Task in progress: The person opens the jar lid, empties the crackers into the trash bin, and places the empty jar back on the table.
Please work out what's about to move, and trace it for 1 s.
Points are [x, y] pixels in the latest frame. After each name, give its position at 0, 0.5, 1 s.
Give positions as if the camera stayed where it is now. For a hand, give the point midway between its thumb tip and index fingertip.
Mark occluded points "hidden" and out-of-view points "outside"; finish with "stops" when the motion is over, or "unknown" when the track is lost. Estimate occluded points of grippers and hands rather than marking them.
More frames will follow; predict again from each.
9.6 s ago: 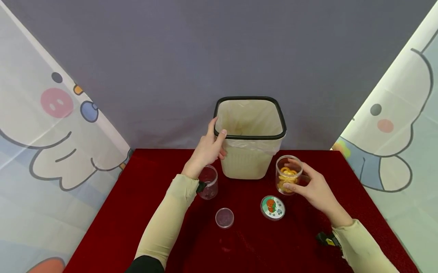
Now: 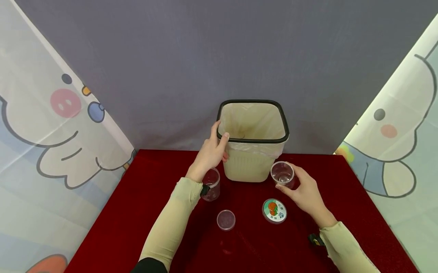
clear plastic cracker jar: [283, 176] [265, 186] [256, 193]
right hand: [283, 178] [265, 186] [254, 194]

